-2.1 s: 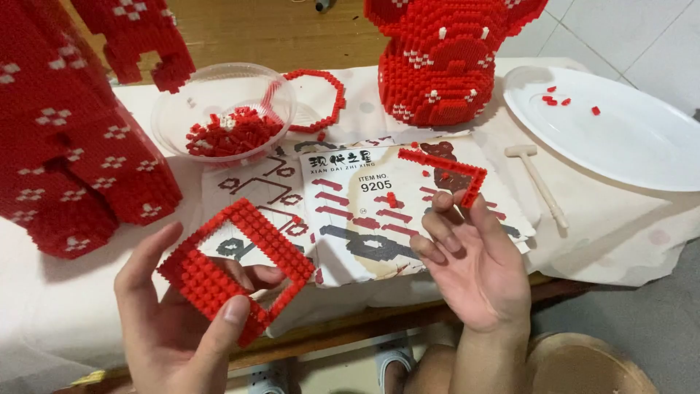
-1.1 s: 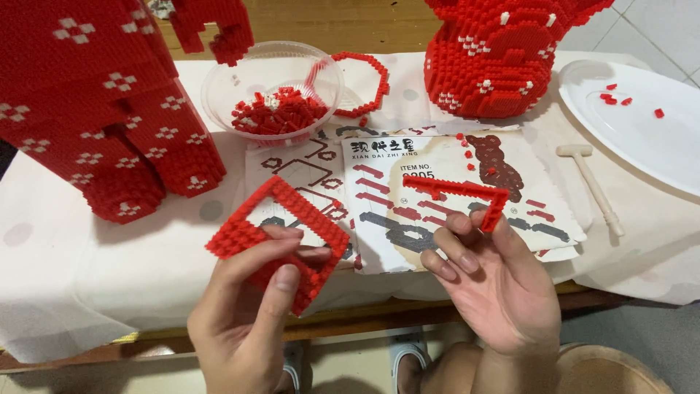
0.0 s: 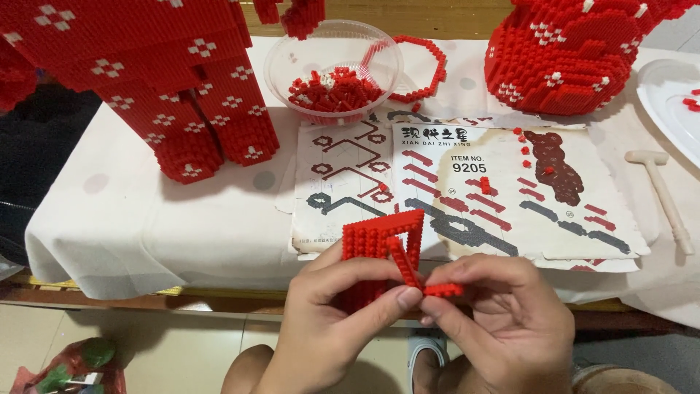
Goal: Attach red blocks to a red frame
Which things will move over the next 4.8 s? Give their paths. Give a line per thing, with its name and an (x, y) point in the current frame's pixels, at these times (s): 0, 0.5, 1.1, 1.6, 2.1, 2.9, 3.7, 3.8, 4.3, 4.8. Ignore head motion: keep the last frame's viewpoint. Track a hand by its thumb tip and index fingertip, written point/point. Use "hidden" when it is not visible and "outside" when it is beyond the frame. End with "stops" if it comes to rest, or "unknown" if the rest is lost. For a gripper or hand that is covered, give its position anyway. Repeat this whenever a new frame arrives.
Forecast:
red rectangular block frame: (381, 254) (385, 261) (387, 258) (396, 162) (405, 236) (377, 251) (379, 254) (377, 254) stops
long red block strip: (402, 264) (407, 268) (412, 273) (446, 167) (450, 190) stops
short red block strip: (443, 290) (444, 300) (462, 275) (556, 229) (455, 291) (401, 299) (401, 304) (401, 304) (392, 305) (389, 304)
left hand: (413, 294)/(408, 281) (413, 296)/(406, 289) (419, 296)/(415, 289) (444, 193)/(414, 212) (380, 210)/(396, 182) (345, 224)/(372, 194) (345, 229)/(372, 196) stops
right hand: (425, 302)/(456, 278) (425, 310)/(483, 337) (451, 283)/(494, 300) (561, 227)/(571, 225) (456, 296)/(471, 285) (388, 304)/(404, 305) (387, 308)/(398, 308) (386, 304)/(399, 310) (382, 307)/(390, 313) (379, 298)/(386, 308)

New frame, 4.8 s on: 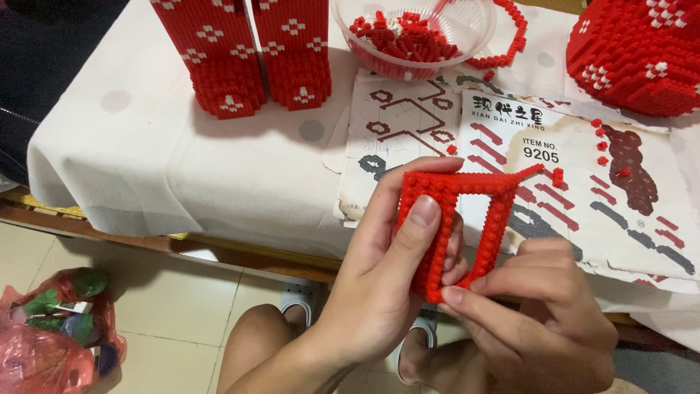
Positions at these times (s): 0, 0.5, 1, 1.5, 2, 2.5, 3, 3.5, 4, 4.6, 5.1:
red rectangular block frame: (456, 234) (450, 229) (449, 230) (473, 244) (482, 255) (482, 257) (489, 242) (525, 303) (527, 271) (513, 227) (513, 213)
left hand: (429, 202)/(458, 169) (420, 200)/(446, 166) (430, 226)/(447, 179) (454, 258)/(477, 204) (469, 275)/(491, 218) (462, 273)/(490, 216) (455, 258)/(445, 150) (475, 312)/(478, 264) (491, 308)/(480, 262) (482, 291)/(479, 247) (479, 268)/(476, 226)
right hand: (439, 281)/(449, 294) (435, 275)/(446, 284) (436, 297)/(494, 260) (445, 310)/(507, 264) (444, 311)/(495, 267) (447, 310)/(514, 268) (485, 308)/(548, 293) (498, 313)/(539, 259) (483, 287)/(543, 273) (486, 291)/(532, 242) (494, 266)/(536, 224)

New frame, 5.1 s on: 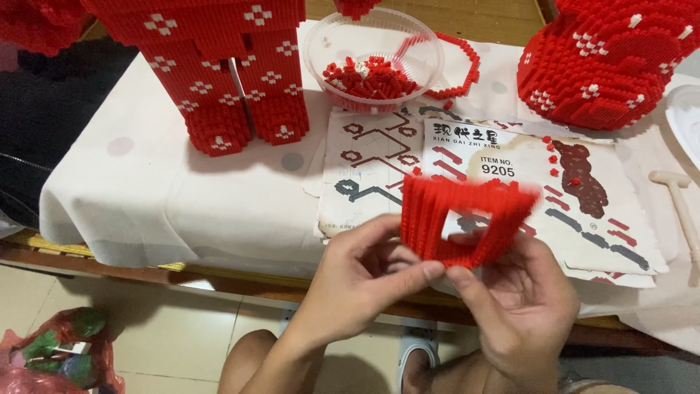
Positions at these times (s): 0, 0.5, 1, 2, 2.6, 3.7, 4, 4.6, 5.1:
red rectangular block frame: (465, 222) (439, 299) (444, 308) (468, 208) (440, 235) (433, 235) (447, 233) (573, 265) outside
left hand: (436, 272)/(433, 236) (436, 274)/(428, 223) (429, 277)/(431, 223) (432, 264)/(431, 217) (438, 303)/(441, 257) (457, 306)/(433, 297) (470, 315)/(439, 254) (626, 325)/(617, 305) outside
right hand: (456, 271)/(490, 232) (466, 267)/(477, 276) (462, 259)/(518, 283) (458, 270)/(522, 208) (459, 292)/(505, 210) (477, 291)/(492, 212) (495, 279)/(513, 199) (585, 300)/(611, 245) outside

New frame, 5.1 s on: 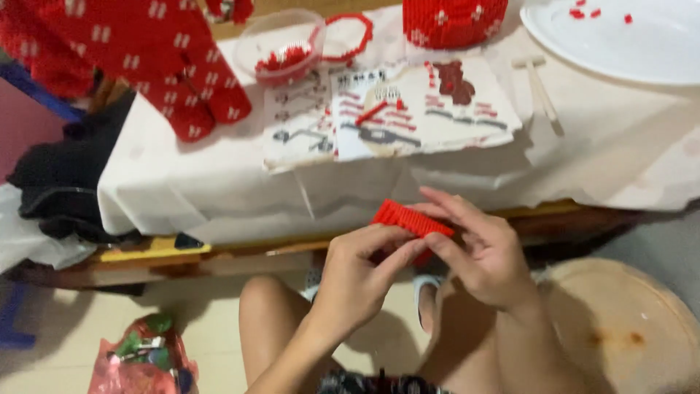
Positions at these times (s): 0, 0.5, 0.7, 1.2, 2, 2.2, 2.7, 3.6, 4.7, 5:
red rectangular block frame: (412, 223) outside outside outside outside outside outside outside outside outside
left hand: (422, 245)/(423, 251) outside outside outside outside outside outside outside outside outside
right hand: (432, 236)/(424, 192) outside outside outside outside outside outside outside outside outside

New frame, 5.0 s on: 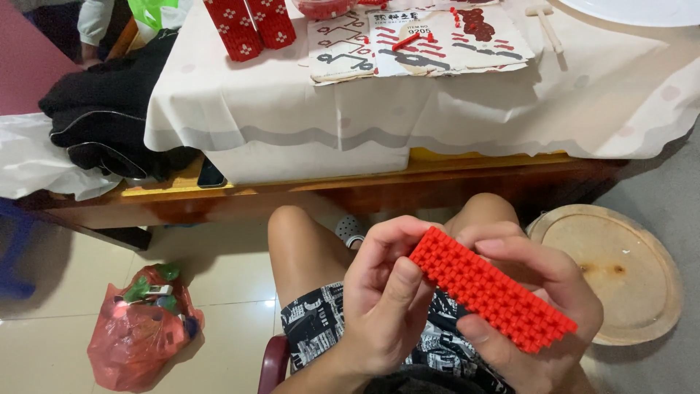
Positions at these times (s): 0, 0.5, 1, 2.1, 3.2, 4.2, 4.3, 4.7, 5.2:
red rectangular block frame: (490, 288) (498, 287) (498, 276) (497, 299) (490, 282) (441, 212) (441, 209) (443, 219) (410, 258)
left hand: (408, 266)/(427, 230) (417, 271)/(433, 232) (423, 276)/(434, 232) (443, 308)/(438, 259) (412, 295)/(429, 238) (390, 218)/(390, 198) (391, 215)/(391, 204) (389, 215)/(397, 204) (406, 200)/(426, 205)
right hand: (468, 327)/(488, 247) (462, 319)/(492, 243) (475, 299)/(499, 233) (467, 321)/(483, 263) (467, 300)/(485, 243) (498, 237)/(494, 179) (492, 232)/(489, 177) (495, 236)/(492, 169) (460, 298)/(442, 224)

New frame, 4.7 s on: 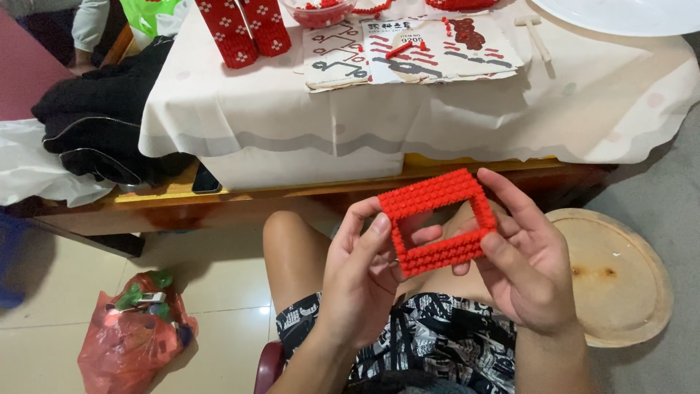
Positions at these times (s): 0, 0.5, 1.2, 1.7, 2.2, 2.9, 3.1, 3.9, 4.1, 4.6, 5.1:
red rectangular block frame: (436, 222) (404, 261) (431, 200) (435, 255) (421, 221) (394, 190) (392, 191) (407, 186) (419, 185) (438, 172) (432, 185)
left hand: (384, 218)/(391, 208) (400, 204)/(419, 208) (404, 242)/(386, 182) (392, 260)/(384, 208) (396, 200)/(401, 176) (369, 163)/(375, 150) (366, 163)/(373, 152) (382, 158)/(387, 148) (396, 162)/(397, 150) (416, 164)/(416, 150) (410, 166)/(412, 154)
right hand: (486, 238)/(483, 173) (453, 299)/(436, 227) (474, 229)/(451, 197) (471, 242)/(441, 234) (451, 215)/(427, 211) (425, 195)/(410, 189) (424, 193)/(409, 189) (439, 189)/(420, 188) (450, 182)/(432, 204) (462, 177)/(447, 198) (461, 189)/(441, 200)

